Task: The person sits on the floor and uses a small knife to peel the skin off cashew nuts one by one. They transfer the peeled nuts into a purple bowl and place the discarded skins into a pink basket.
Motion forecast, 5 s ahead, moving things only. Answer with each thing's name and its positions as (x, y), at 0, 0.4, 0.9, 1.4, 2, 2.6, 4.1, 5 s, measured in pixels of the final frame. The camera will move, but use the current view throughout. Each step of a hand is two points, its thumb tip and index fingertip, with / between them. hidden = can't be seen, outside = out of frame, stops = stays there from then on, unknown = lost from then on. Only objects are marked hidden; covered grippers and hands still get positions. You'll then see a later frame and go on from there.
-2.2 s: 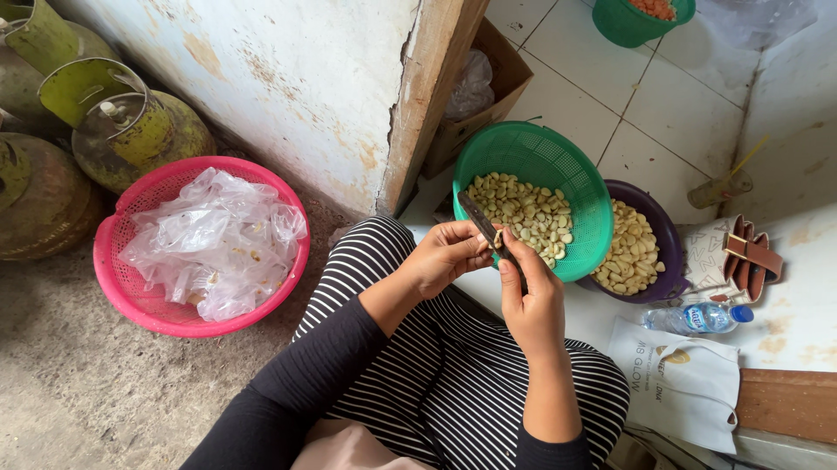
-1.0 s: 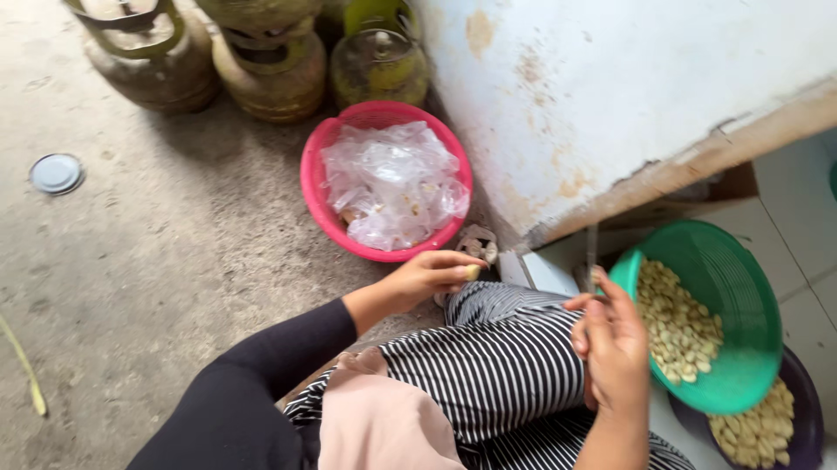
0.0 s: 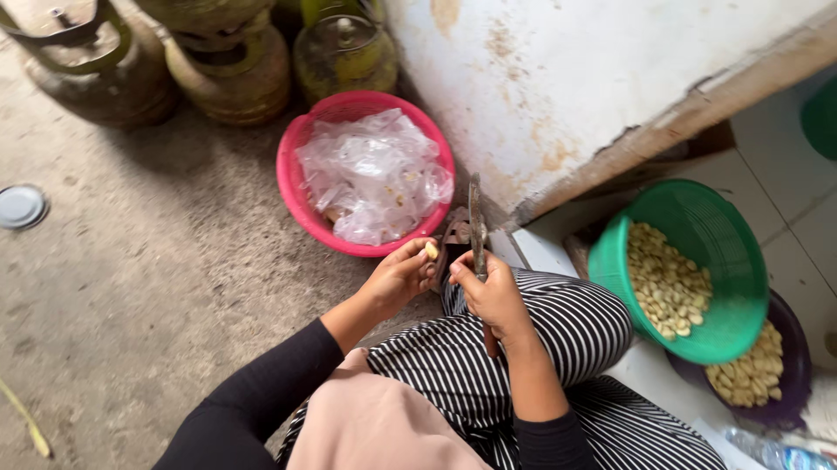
small knife with brown handle: (480, 265) (642, 298) (737, 356) (820, 426) outside outside (776, 337) (774, 334)
pale cashew nut: (432, 249) (508, 267) (682, 340) hidden hidden hidden hidden hidden
left hand: (425, 250)/(434, 243) (501, 264)/(512, 257) (684, 337)/(692, 322) (708, 258)/(693, 259) (671, 279)/(672, 276) (654, 300)/(663, 296) (754, 315)/(767, 309) (755, 316)/(756, 315)
right hand: (454, 261)/(457, 263) (580, 313)/(585, 307) (695, 353)/(698, 343) (787, 406)/(793, 408) (812, 392)/(824, 394) (812, 390)/(823, 390) (774, 353)/(791, 325) (765, 347)/(781, 325)

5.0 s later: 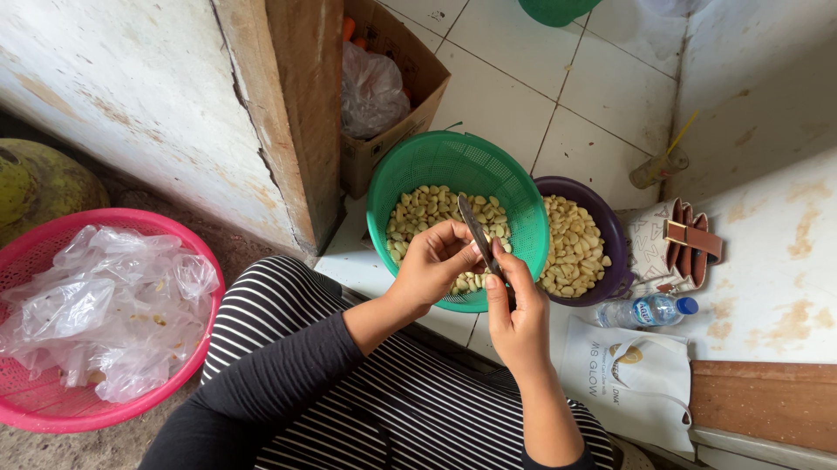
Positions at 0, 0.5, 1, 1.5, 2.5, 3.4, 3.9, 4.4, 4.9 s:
small knife with brown handle: (490, 258) (497, 256) (517, 271) (504, 265) (496, 231) (438, 236) (513, 264) (613, 265) (628, 259)
pale cashew nut: (479, 244) (487, 253) (498, 260) (499, 253) (483, 224) (142, 211) hidden hidden hidden
left hand: (478, 246)/(482, 241) (487, 256)/(490, 250) (499, 273)/(499, 252) (491, 259)/(495, 252) (472, 219)/(495, 218) (128, 221)/(155, 202) (477, 282)/(476, 234) (475, 225)/(483, 195) (461, 211)/(476, 204)
right hand: (489, 276)/(493, 246) (497, 278)/(499, 264) (521, 275)/(514, 270) (504, 283)/(509, 249) (508, 271)/(498, 232) (411, 256)/(423, 242) (482, 263)/(484, 262) (587, 267)/(595, 277) (609, 251)/(620, 250)

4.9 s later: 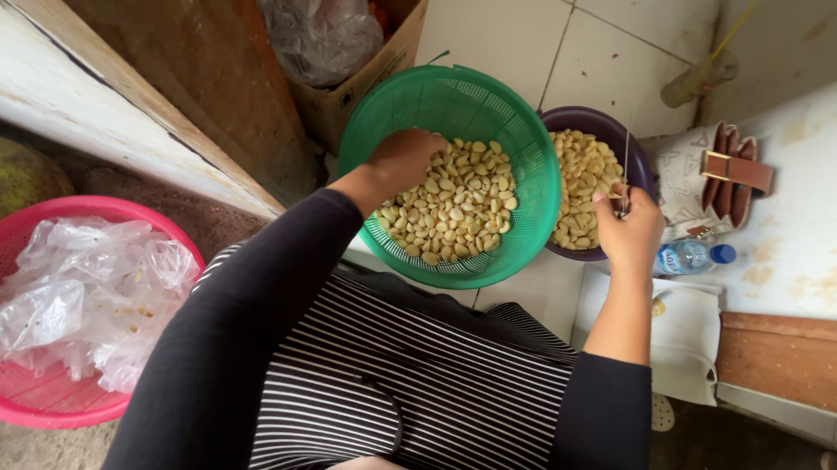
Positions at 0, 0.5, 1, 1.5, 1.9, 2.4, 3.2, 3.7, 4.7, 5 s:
small knife with brown handle: (624, 202) (622, 190) (590, 183) (578, 170) (577, 171) (576, 174) (539, 170) (556, 184) (614, 230) (660, 215)
pale cashew nut: hidden hidden (535, 163) (533, 170) (530, 175) (530, 181) (525, 165) (528, 162) (581, 214) hidden
left hand: (423, 165)/(441, 154) (453, 183)/(458, 181) (523, 147)/(543, 157) (526, 177)/(536, 162) (524, 180)/(532, 169) (524, 177)/(533, 178) (518, 159)/(529, 159) (523, 165)/(538, 147) (512, 176)/(509, 180) (487, 135)/(473, 155)
right hand: (601, 196)/(615, 192) (598, 199)/(611, 191) (566, 190)/(574, 180) (537, 178)/(547, 166) (547, 174)/(546, 178) (545, 174)/(546, 175) (543, 188)/(541, 160) (564, 185)/(548, 168) (585, 215)/(588, 214) (631, 204)/(637, 200)

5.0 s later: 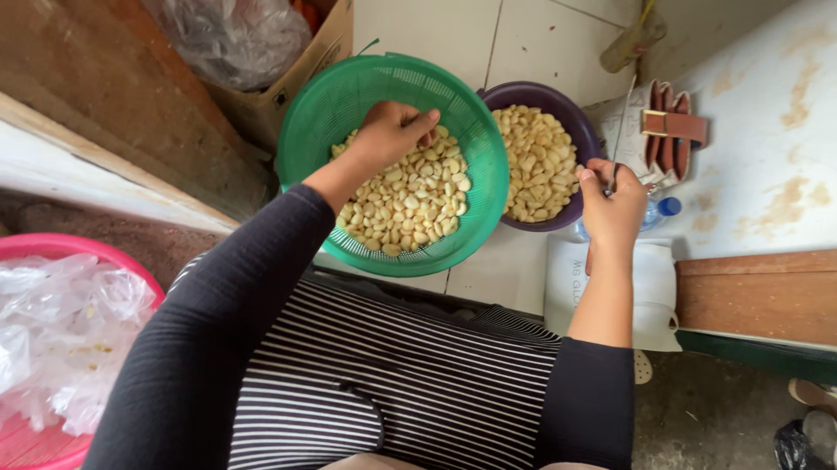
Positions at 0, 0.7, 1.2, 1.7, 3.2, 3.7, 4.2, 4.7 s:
small knife with brown handle: (612, 180) (568, 175) (544, 165) (436, 249) (429, 243) (448, 254) (446, 243) (443, 216)
pale cashew nut: hidden hidden (427, 150) (412, 224) (414, 245) (419, 246) (408, 192) (368, 193)
left hand: (437, 121)/(426, 142) (396, 187)/(401, 180) (429, 167)/(424, 149) (410, 235)/(414, 208) (419, 258)/(414, 236) (420, 257)/(418, 239) (393, 200)/(417, 174) (351, 196)/(369, 175)
right hand: (583, 172)/(589, 168) (542, 171)/(552, 172) (528, 148)/(529, 156) (446, 263)/(436, 218) (439, 260)/(435, 249) (462, 248)/(452, 256) (459, 237)/(437, 230) (402, 229)/(409, 222)

